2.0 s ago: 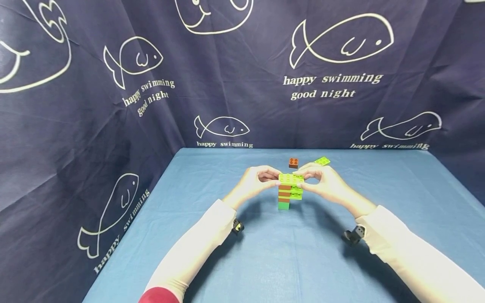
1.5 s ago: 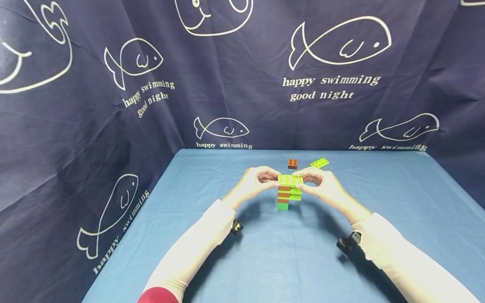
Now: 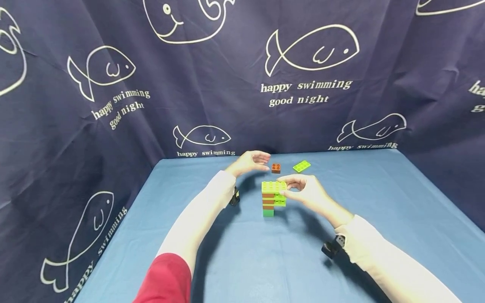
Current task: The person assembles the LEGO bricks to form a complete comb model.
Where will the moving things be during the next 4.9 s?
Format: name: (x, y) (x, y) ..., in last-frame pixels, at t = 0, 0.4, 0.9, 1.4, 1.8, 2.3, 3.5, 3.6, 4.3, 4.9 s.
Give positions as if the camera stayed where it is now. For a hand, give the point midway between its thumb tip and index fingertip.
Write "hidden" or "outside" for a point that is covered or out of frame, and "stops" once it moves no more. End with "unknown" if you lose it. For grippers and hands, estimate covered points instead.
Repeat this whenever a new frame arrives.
orange square LEGO brick: (276, 168) (276, 168) (275, 168) (276, 168) (274, 167) (271, 162) (266, 158) (267, 158) (268, 170) (268, 180)
left hand: (275, 164) (280, 164) (280, 165) (281, 170) (278, 168) (275, 163) (270, 158) (270, 158) (272, 170) (271, 180)

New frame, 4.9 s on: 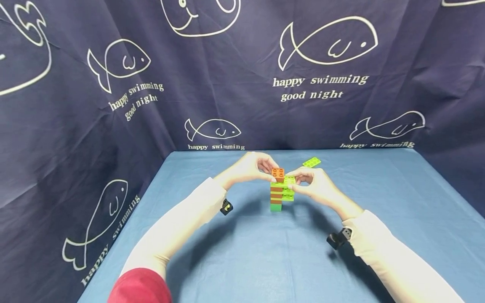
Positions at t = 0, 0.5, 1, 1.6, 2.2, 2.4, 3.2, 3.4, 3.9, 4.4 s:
right hand: (293, 182) (293, 182) (291, 178) (284, 175) (284, 175) (284, 175) (285, 175) (286, 174) (310, 154) (315, 152)

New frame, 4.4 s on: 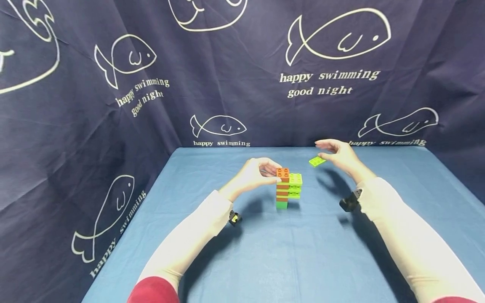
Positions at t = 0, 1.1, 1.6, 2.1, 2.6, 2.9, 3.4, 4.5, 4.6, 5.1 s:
lime green flat LEGO plate: (318, 161) (316, 160) (315, 161) (316, 162) (317, 164) (314, 161) (307, 157) (292, 162) (292, 164) (291, 170)
right hand: (323, 150) (321, 156) (323, 159) (324, 162) (325, 163) (322, 161) (316, 157) (300, 163) (299, 165) (298, 170)

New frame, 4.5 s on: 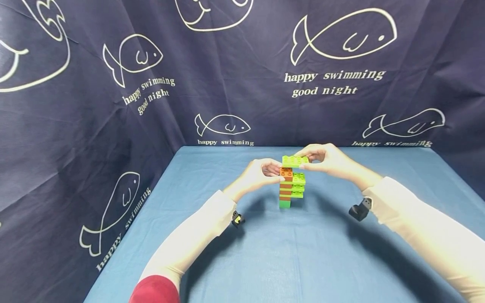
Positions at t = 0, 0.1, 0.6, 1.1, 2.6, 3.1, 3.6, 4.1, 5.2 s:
left hand: (289, 174) (288, 174) (288, 175) (287, 172) (287, 171) (286, 171) (286, 173) (286, 175) (285, 188)
right hand: (303, 163) (302, 165) (301, 170) (300, 172) (300, 171) (301, 168) (303, 169) (306, 170) (307, 184)

